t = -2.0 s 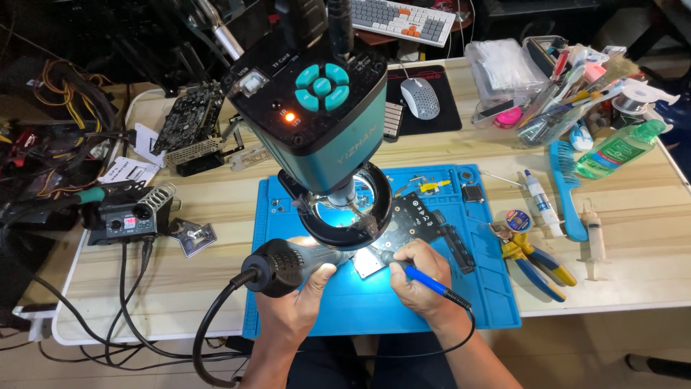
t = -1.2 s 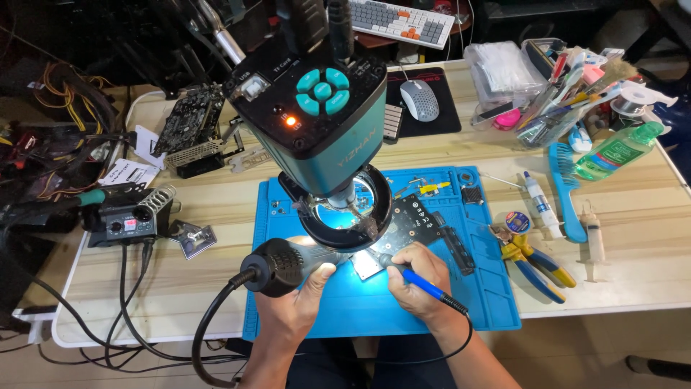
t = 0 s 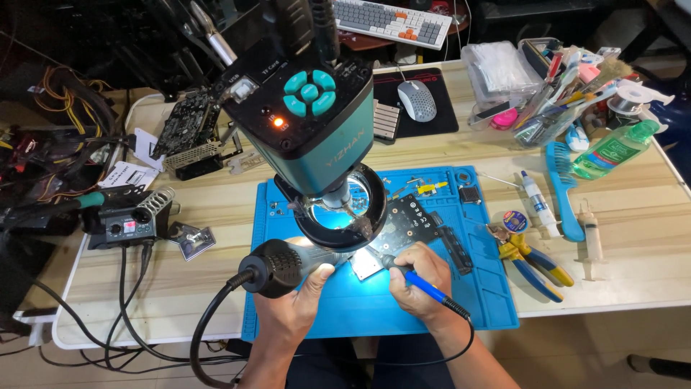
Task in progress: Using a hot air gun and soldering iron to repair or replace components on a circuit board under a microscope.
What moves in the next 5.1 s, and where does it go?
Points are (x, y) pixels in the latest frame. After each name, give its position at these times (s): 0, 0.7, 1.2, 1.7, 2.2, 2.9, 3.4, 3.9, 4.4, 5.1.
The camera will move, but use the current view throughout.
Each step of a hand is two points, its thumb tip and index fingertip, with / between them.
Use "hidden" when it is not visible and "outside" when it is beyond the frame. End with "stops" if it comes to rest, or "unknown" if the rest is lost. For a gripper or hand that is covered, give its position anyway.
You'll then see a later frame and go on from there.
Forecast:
black hot air gun: (297, 263) (295, 263) (291, 262) (293, 261) (293, 261) (293, 260) (290, 264) (288, 264) (135, 359) (62, 295)
left hand: (327, 269)/(305, 244) (326, 269)/(304, 243) (324, 267)/(305, 243) (325, 267)/(305, 243) (324, 267)/(306, 242) (326, 263)/(305, 242) (328, 267)/(305, 247) (326, 270)/(302, 251) (173, 354)/(147, 329) (89, 283)/(59, 287)
right hand: (393, 267)/(399, 265) (396, 267)/(401, 265) (391, 266)/(396, 263) (391, 265)/(395, 264) (389, 268)/(393, 267) (388, 263)/(396, 262) (389, 262)/(397, 263) (392, 263)/(398, 263) (399, 263)/(408, 255) (391, 267)/(401, 256)

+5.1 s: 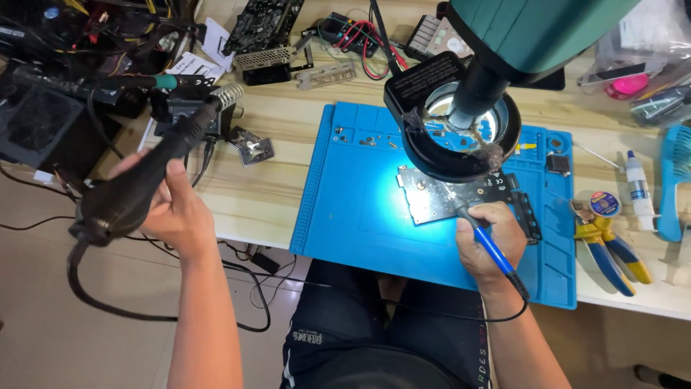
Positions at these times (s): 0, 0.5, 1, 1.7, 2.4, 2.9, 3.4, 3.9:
black hot air gun: (157, 163) (172, 127) (140, 142) (80, 131) (151, 113) (165, 117) (163, 110) (163, 110)
left hand: (170, 161)/(142, 159) (180, 128)/(153, 121) (147, 140)/(126, 137) (28, 171)/(54, 145) (127, 126)/(149, 123) (148, 139)/(157, 136) (121, 158)/(151, 150) (108, 222)/(114, 217)
right hand: (461, 220)/(473, 212) (455, 220)/(468, 212) (455, 219)/(468, 213) (457, 219)/(470, 212) (452, 217)/(466, 210) (454, 217)/(468, 211) (452, 221)/(464, 217) (454, 224)/(462, 225)

